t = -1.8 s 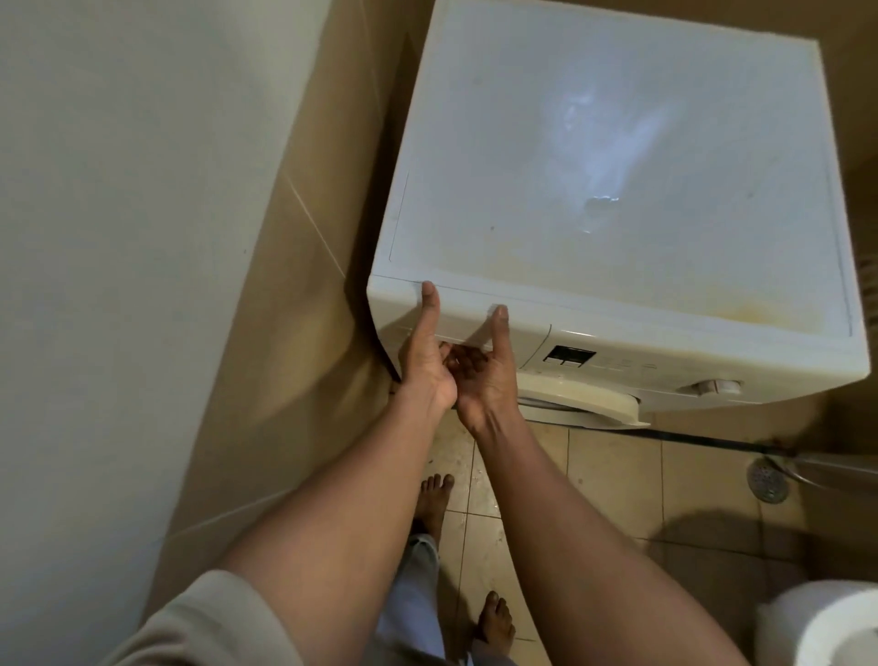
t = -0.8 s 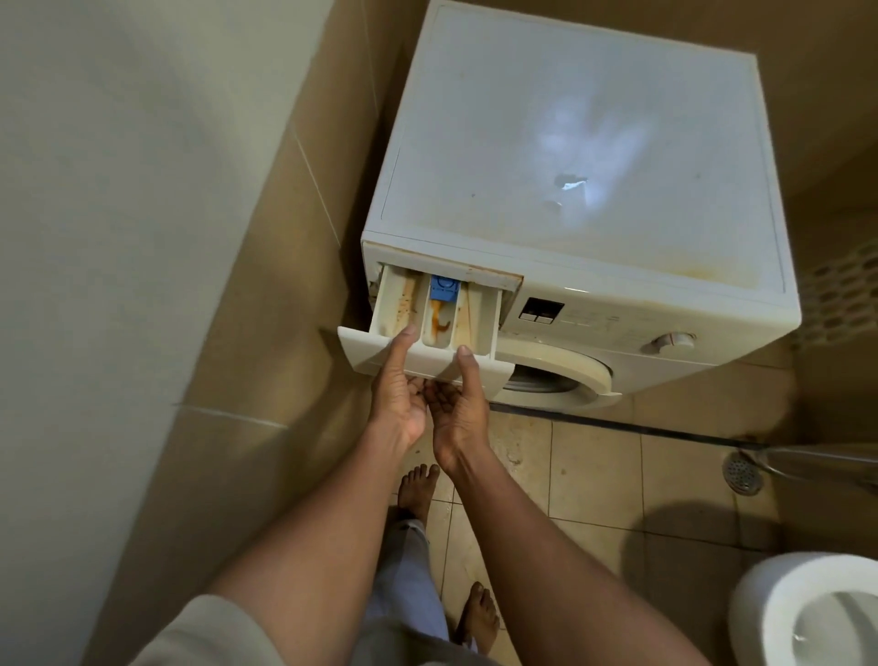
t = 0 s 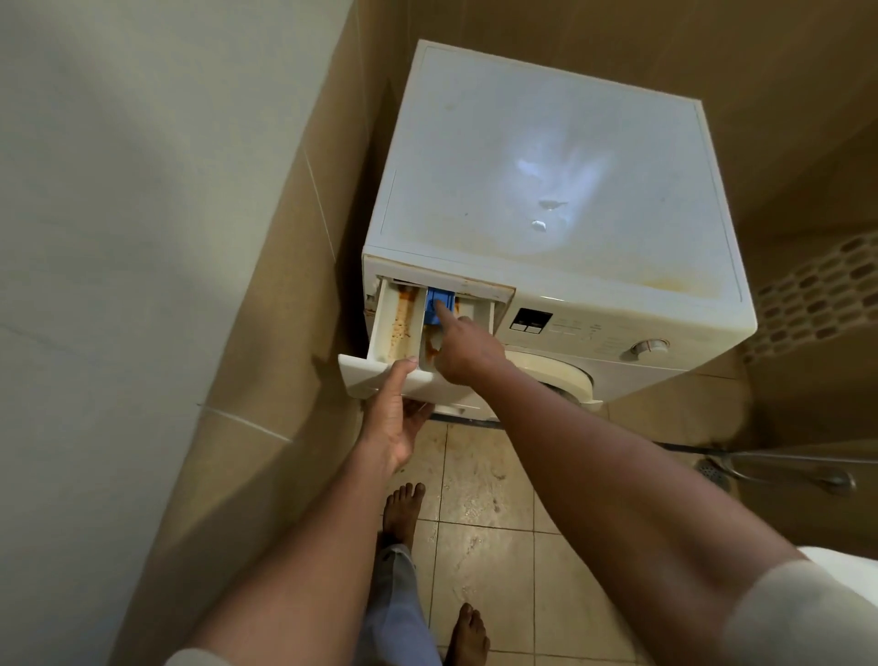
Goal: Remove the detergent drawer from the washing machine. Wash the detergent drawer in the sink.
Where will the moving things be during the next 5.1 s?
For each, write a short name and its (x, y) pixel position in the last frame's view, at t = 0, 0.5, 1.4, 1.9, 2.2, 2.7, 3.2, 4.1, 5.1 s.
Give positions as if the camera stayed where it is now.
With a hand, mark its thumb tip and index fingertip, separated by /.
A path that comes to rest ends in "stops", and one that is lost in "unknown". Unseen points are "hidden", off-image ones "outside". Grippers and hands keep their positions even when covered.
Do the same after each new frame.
white detergent drawer with blue insert: (425, 339) (424, 337) (569, 470) outside outside outside hidden hidden hidden
left hand: (420, 364)/(407, 364) (423, 368)/(417, 368) (548, 556)/(526, 495) outside/(777, 660) (820, 660)/outside outside unknown
right hand: (441, 351)/(439, 295) (432, 347)/(437, 297) (601, 533)/(600, 507) outside outside outside unknown

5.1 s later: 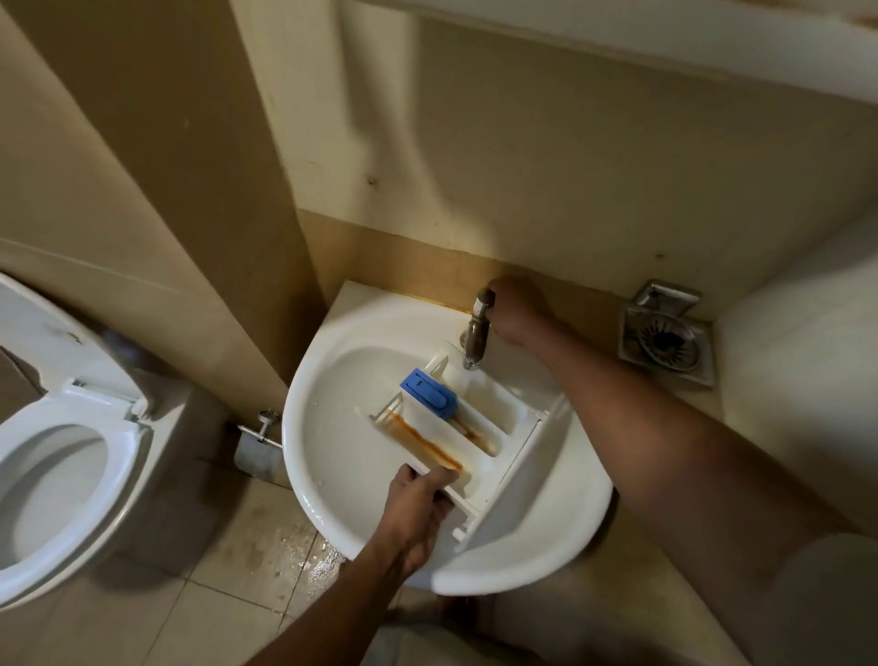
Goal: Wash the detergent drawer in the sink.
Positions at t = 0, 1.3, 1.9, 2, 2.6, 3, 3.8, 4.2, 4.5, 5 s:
white detergent drawer with blue insert: (462, 435) (465, 456) (500, 426) (490, 427) (443, 460) (446, 442) (453, 414) (404, 422) (413, 426) (415, 424)
left hand: (457, 481)/(448, 464) (432, 378)/(437, 399) (436, 353)/(450, 354) (436, 357)/(447, 348) (399, 331)/(413, 368) (398, 432)/(401, 424) (433, 428)/(415, 414) (393, 439)/(368, 424) (401, 447)/(380, 431) (406, 444)/(379, 427)
right hand: (494, 304)/(488, 301) (511, 465)/(512, 480) (497, 459)/(518, 444) (483, 464)/(509, 447) (485, 485)/(482, 484) (470, 418)/(477, 424) (491, 379)/(482, 371) (451, 360)/(447, 357) (444, 379)/(435, 378) (457, 364)/(454, 361)

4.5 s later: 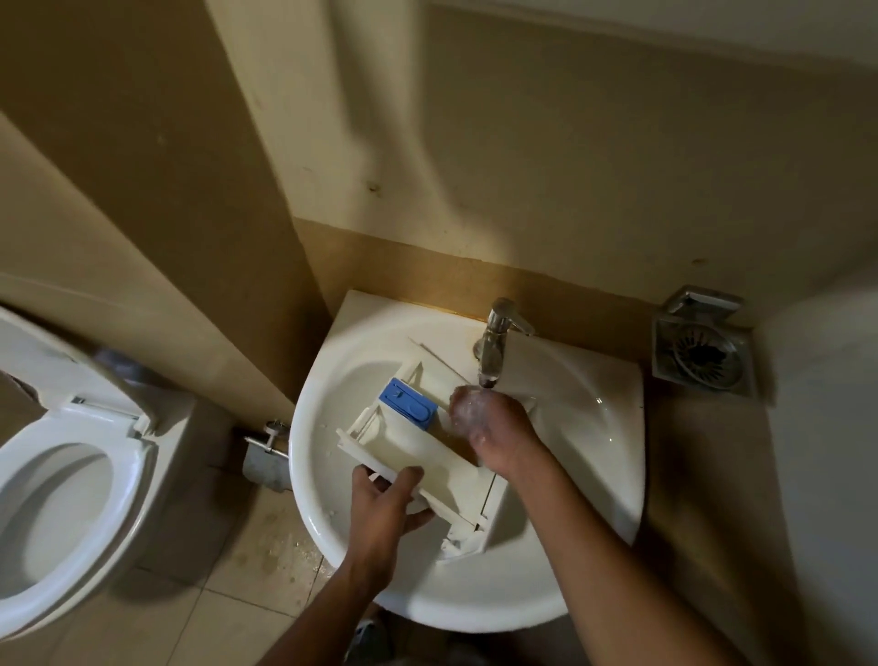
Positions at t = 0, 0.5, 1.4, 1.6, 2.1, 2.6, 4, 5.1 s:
white detergent drawer with blue insert: (428, 450) (430, 449) (463, 473) (495, 484) (491, 478) (465, 455) (468, 443) (471, 460)
left hand: (416, 475)/(392, 457) (421, 473)/(391, 452) (453, 487)/(457, 487) (471, 485)/(491, 492) (471, 489)/(490, 493) (459, 494)/(427, 465) (435, 424)/(436, 408) (438, 397)/(437, 412)
right hand: (459, 397)/(450, 398) (473, 380)/(469, 377) (504, 457)/(513, 468) (489, 438)/(497, 426) (494, 442)/(513, 439) (503, 426)/(486, 426) (535, 451)/(519, 427) (532, 487)/(561, 504)

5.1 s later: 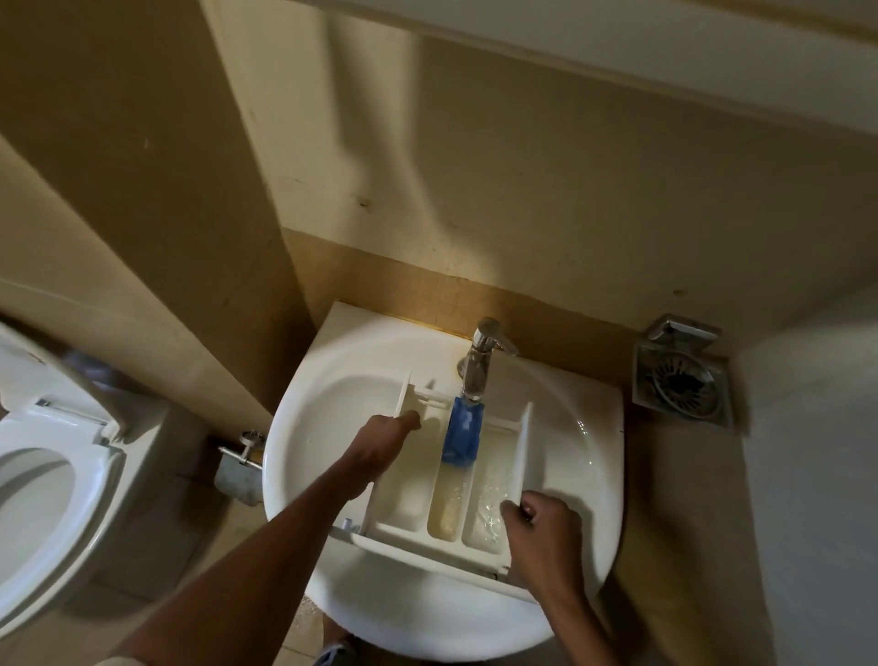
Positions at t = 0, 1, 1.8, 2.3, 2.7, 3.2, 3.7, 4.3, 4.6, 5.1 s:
white detergent drawer with blue insert: (450, 482) (447, 483) (433, 515) (487, 491) (488, 481) (482, 476) (488, 484) (465, 510) (456, 499) (443, 487)
left hand: (420, 416)/(418, 431) (399, 422)/(398, 453) (418, 418)/(403, 401) (402, 409)/(414, 434) (411, 437)/(426, 455) (463, 496)/(473, 500) (453, 511)/(454, 488) (472, 417)/(454, 423) (455, 425)/(467, 416) (464, 403)/(444, 405)
right hand: (511, 511)/(539, 530) (504, 491)/(520, 515) (479, 567)/(468, 573) (505, 544)/(492, 546) (522, 526)/(532, 531) (454, 479)/(534, 431) (434, 550)/(519, 494) (441, 542)/(471, 508) (421, 524)/(453, 497) (396, 513)/(424, 489)

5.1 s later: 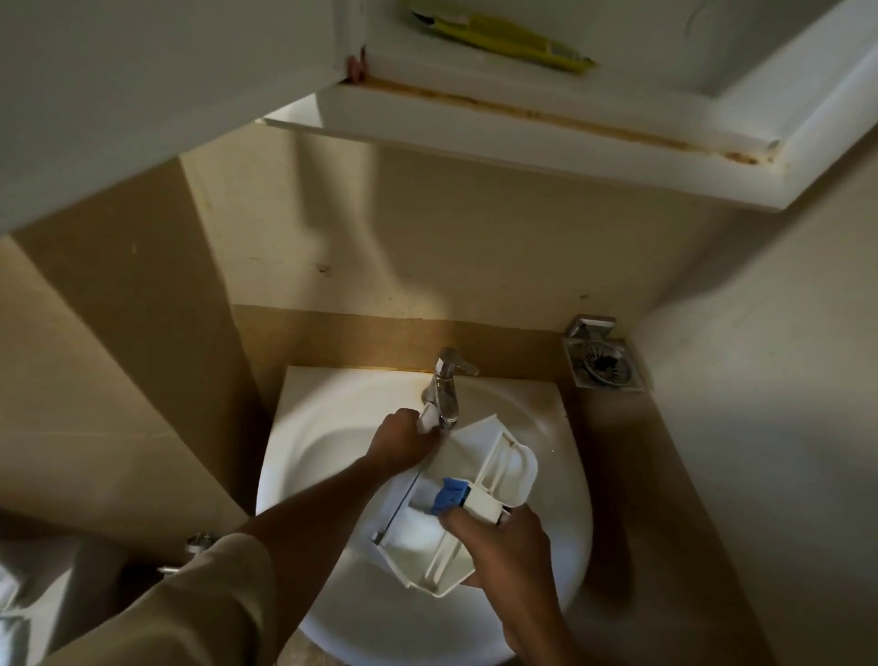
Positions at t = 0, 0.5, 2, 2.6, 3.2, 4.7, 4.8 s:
white detergent drawer with blue insert: (454, 501) (496, 467) (488, 490) (469, 487) (488, 504) (470, 522) (472, 513)
left hand: (441, 426)/(421, 435) (435, 446)/(421, 448) (431, 449)/(441, 458) (438, 451)/(435, 439) (435, 469)/(437, 439) (453, 446)/(453, 429) (451, 446)/(450, 429)
right hand: (442, 525)/(453, 500) (501, 474)/(520, 471) (532, 568)/(525, 488) (542, 525)/(491, 453) (491, 510)/(504, 515) (470, 558)/(509, 518) (465, 557)/(508, 518)

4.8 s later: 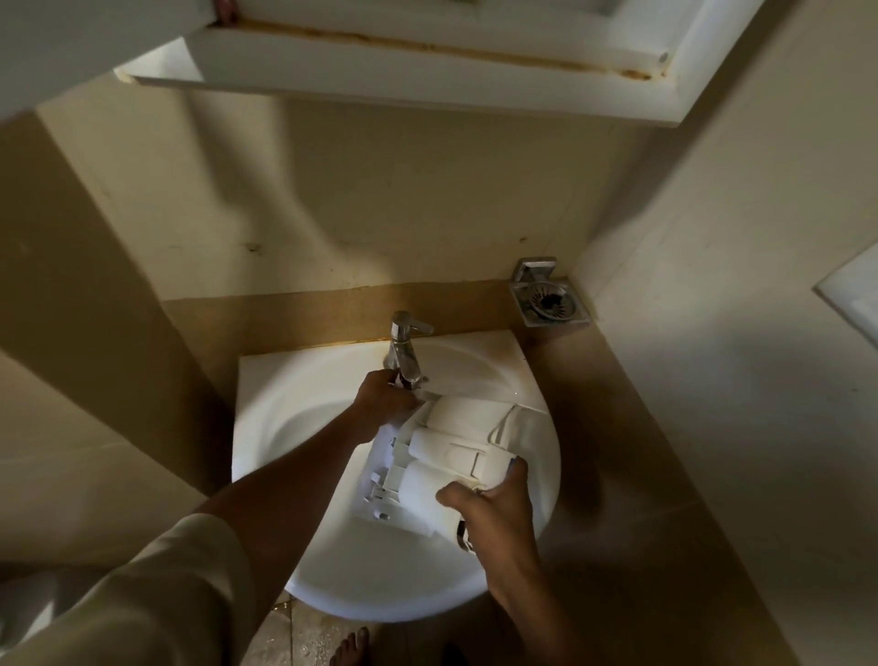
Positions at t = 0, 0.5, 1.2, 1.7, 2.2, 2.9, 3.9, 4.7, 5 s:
white detergent drawer with blue insert: (446, 461) (458, 463) (454, 450) (430, 458) (429, 452) (432, 450) (438, 440) (443, 434) (419, 452)
left hand: (418, 405)/(415, 390) (406, 401)/(417, 385) (392, 411)/(394, 410) (398, 396)/(402, 392) (388, 401)/(386, 389) (398, 416)/(400, 414) (403, 409)/(397, 409) (426, 397)/(379, 406) (402, 430)/(398, 443)
right hand: (442, 499)/(479, 458) (479, 512)/(505, 462) (483, 478)/(498, 414) (445, 520)/(463, 454) (485, 501)/(470, 430) (495, 450)/(442, 431) (488, 497)/(468, 404) (465, 484)/(423, 455) (464, 513)/(418, 471)

